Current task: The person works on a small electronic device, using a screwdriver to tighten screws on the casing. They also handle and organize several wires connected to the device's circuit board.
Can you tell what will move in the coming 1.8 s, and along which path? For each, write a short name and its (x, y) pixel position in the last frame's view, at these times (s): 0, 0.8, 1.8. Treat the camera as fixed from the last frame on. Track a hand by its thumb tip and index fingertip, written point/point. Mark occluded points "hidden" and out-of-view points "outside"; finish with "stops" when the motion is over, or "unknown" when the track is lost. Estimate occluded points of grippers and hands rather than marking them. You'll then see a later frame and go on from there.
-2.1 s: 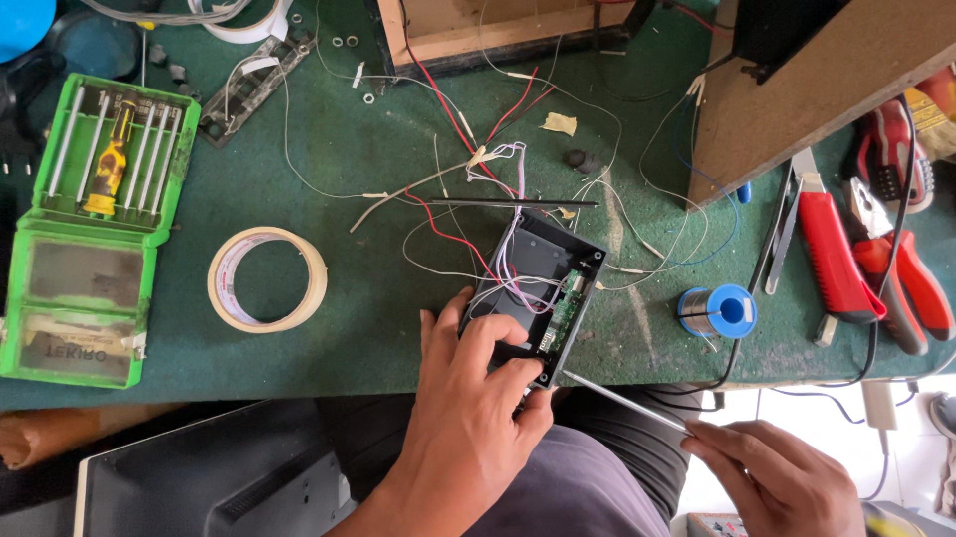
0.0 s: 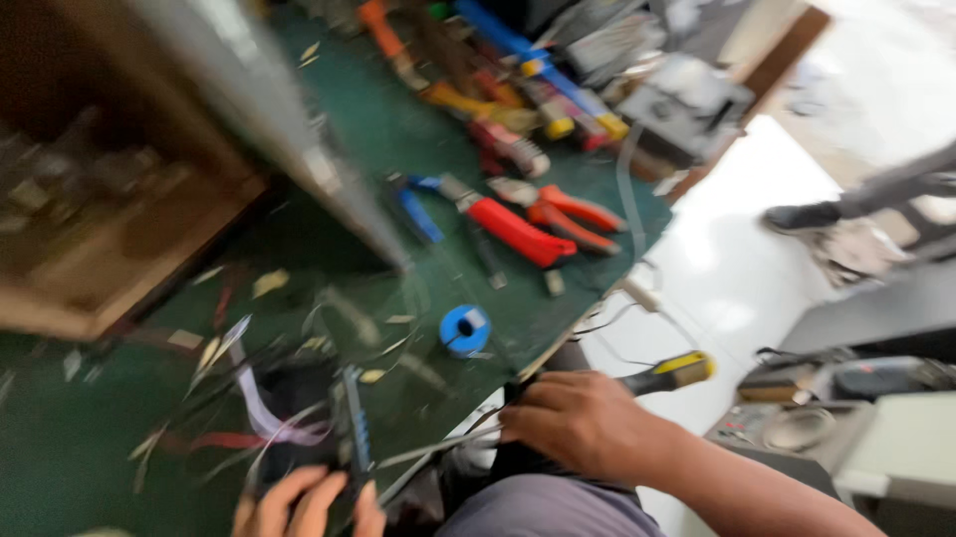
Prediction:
long screwdriver with yellow and black handle: (556, 409) (509, 404) (510, 406)
black plastic device casing with circuit board: (311, 440) (273, 426) (271, 427)
left hand: (357, 483)/(343, 478) (315, 482)/(296, 475) (311, 484)/(298, 483)
right hand: (506, 438)/(500, 422) (477, 421)/(472, 410) (481, 429)/(474, 416)

